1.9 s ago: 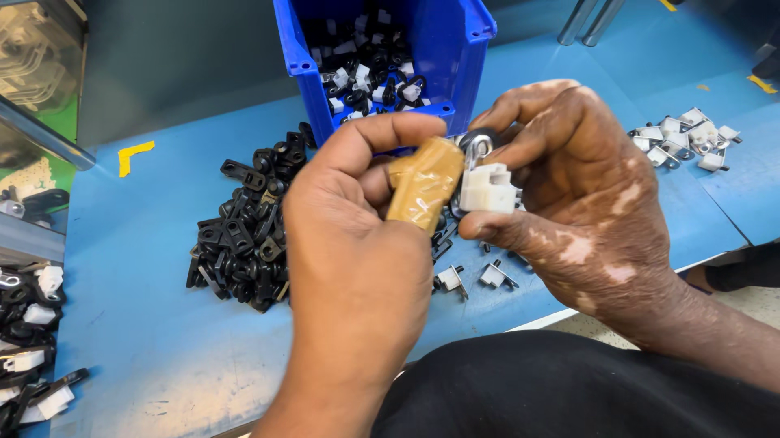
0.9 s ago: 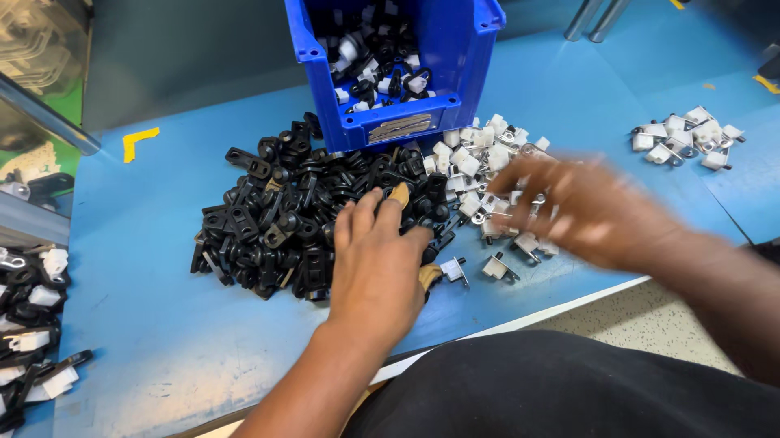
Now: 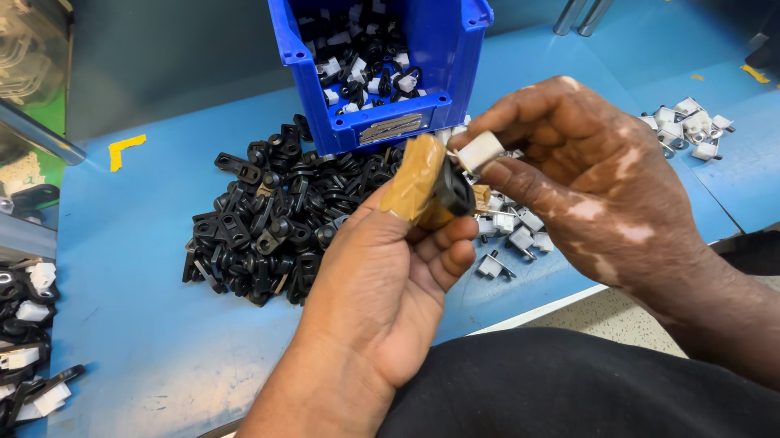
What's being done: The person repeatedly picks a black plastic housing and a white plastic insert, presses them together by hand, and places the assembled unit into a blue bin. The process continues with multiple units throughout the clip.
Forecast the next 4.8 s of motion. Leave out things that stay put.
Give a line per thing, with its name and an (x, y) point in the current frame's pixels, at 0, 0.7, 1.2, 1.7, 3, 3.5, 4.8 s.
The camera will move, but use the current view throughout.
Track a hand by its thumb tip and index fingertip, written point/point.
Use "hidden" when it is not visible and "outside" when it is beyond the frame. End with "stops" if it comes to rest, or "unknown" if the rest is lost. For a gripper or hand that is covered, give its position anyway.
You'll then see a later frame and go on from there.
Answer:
white plastic insert with metal tab: (479, 152) (478, 128) (535, 86) (561, 90) (568, 62) (527, 71) hidden
black plastic housing: (453, 189) (445, 125) (492, 172) (512, 172) hidden hidden hidden
left hand: (414, 165)/(446, 175) (448, 157)/(429, 65) (455, 144)/(461, 62) (484, 116)/(486, 73) (450, 126)/(429, 71) (453, 107)/(433, 53) (361, 176)/(363, 143)
right hand: (487, 171)/(480, 133) (488, 166)/(484, 104) (532, 123)/(554, 85) (565, 123)/(586, 58) (528, 82)/(534, 59) (508, 111)/(499, 62) (506, 296)/(504, 246)

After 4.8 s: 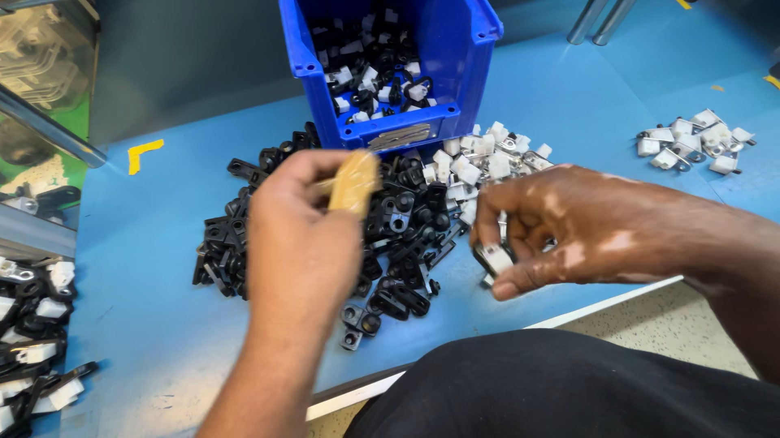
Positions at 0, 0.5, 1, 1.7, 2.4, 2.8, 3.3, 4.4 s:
white plastic insert with metal tab: (496, 259) (496, 279) (507, 158) (497, 126) (557, 130) (564, 115) (573, 114) (539, 147)
black plastic housing: hidden hidden (474, 198) (462, 141) (527, 123) (515, 124) (499, 124) (546, 100)
left hand: (364, 184)/(367, 151) (390, 209)/(398, 186) (444, 167)/(471, 175) (473, 181)/(469, 99) (506, 170)/(484, 116) (475, 174)/(471, 129) (450, 162)/(441, 130) (496, 156)/(464, 67)
right hand: (507, 305)/(507, 255) (476, 262)/(481, 265) (520, 181)/(516, 146) (504, 159)/(494, 110) (536, 162)/(571, 94) (540, 147)/(559, 90) (522, 117)/(526, 98) (521, 207)/(590, 121)

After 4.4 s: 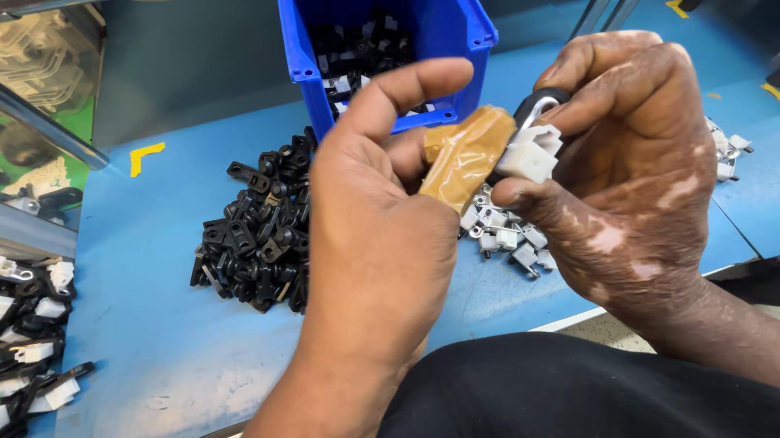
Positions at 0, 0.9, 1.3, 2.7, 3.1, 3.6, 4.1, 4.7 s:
white plastic insert with metal tab: hidden hidden (471, 209) (481, 125) (483, 138) (558, 89) (561, 93) (502, 162)
black plastic housing: hidden hidden (422, 229) (458, 133) (458, 192) (497, 131) (493, 99) (498, 114)
left hand: (489, 161)/(458, 76) (403, 221)/(402, 197) (404, 218)/(414, 201) (443, 180)/(439, 107) (451, 132)/(458, 106) (457, 133)/(451, 107) (456, 132)/(442, 79) (477, 106)/(473, 31)
right hand: (513, 210)/(579, 127) (498, 223)/(496, 200) (477, 220)/(472, 203) (487, 158)/(483, 109) (502, 171)/(513, 127) (524, 128)/(528, 79) (515, 100)/(519, 62) (488, 207)/(534, 126)

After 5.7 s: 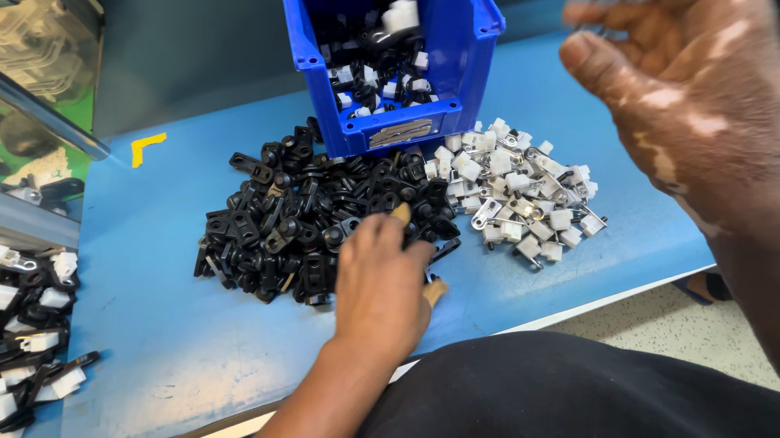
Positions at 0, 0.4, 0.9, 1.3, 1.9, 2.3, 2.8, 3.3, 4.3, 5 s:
white plastic insert with metal tab: (487, 213) (490, 213) (482, 186) (506, 141) (482, 137) (477, 129) (490, 124) (512, 96) (528, 102) (515, 147)
black plastic housing: hidden (413, 225) (468, 218) (470, 194) (497, 178) (473, 183) (475, 158) (478, 132) (481, 89) (507, 108)
left hand: (440, 283)/(429, 250) (404, 211)/(408, 190) (439, 205)/(454, 190) (432, 193)/(455, 172) (454, 186)/(456, 133) (456, 160)/(446, 109) (444, 173)/(433, 119) (448, 132)/(445, 102) (455, 123)/(439, 58) (451, 176)/(439, 124)
right hand: (525, 84)/(522, 41) (521, 240)/(501, 210) (490, 207)/(483, 186) (512, 168)/(502, 132) (485, 152)/(478, 130) (483, 151)/(481, 115) (480, 172)/(501, 100) (517, 128)/(549, 65) (499, 121)/(498, 76) (492, 212)/(531, 151)

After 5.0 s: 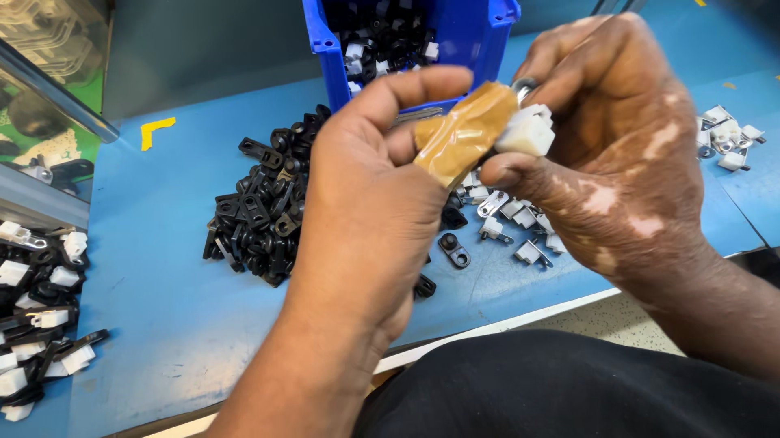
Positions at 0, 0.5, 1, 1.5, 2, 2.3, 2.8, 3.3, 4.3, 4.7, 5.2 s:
white plastic insert with metal tab: (525, 133) (371, 25) hidden hidden hidden hidden hidden hidden hidden hidden hidden
white plastic insert with metal tab: hidden hidden (489, 210) (484, 160) (491, 147) (492, 104) (483, 84) (503, 60) (525, 65) (570, 50) (550, 65)
black plastic housing: hidden hidden hidden (455, 180) (459, 150) (494, 148) (479, 135) (505, 133) (488, 139) (506, 99) (506, 79)
left hand: (461, 160)/(450, 108) (432, 279)/(428, 263) (404, 226)/(410, 188) (431, 185)/(449, 157) (426, 146)/(457, 158) (466, 160)/(479, 98) (435, 136)/(449, 87) (465, 131)/(455, 73) (489, 70)/(469, 21) (466, 112)/(475, 65) (495, 36)/outside
right hand: (506, 193)/(544, 133) (521, 162)/(521, 136) (503, 228)/(481, 215) (485, 177)/(474, 152) (508, 160)/(492, 125) (503, 124)/(489, 105) (494, 108)/(484, 74) (518, 85)/(501, 37) (520, 101)/(562, 38) (557, 84)/(571, 45) (525, 78)/(535, 25)

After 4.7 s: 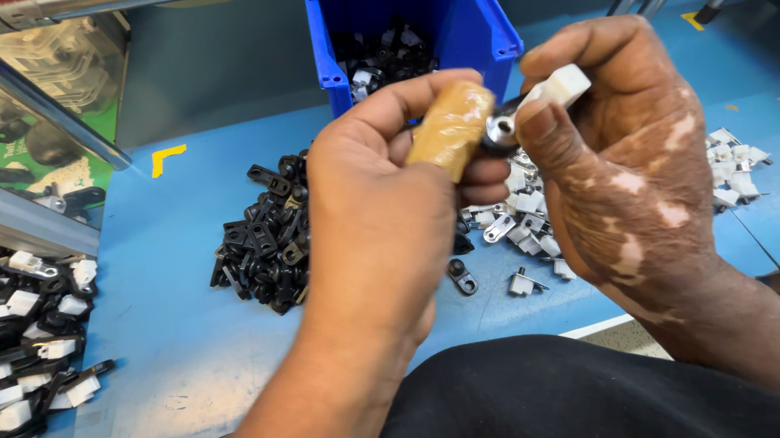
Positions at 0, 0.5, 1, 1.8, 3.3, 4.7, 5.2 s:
white plastic insert with metal tab: (556, 91) (538, 104) (523, 122) (448, 101) hidden hidden hidden
black plastic housing: (500, 131) (499, 114) (498, 95) (426, 87) hidden hidden hidden
white plastic insert with metal tab: hidden hidden hidden hidden (531, 144) (575, 102) (585, 97)
black plastic housing: hidden hidden hidden hidden (520, 183) (508, 124) (531, 99)
left hand: (463, 144)/(470, 100) (486, 80)/(467, 27) (458, 137)/(450, 97) (416, 309)/(408, 280) (496, 177)/(500, 136) (458, 148)/(448, 112) (491, 135)/(469, 85)
right hand: (544, 123)/(558, 86) (515, 116)/(523, 68) (506, 156)/(541, 86) (515, 133)/(528, 74) (552, 156)/(534, 115) (548, 130)/(548, 82) (544, 100)/(558, 67)

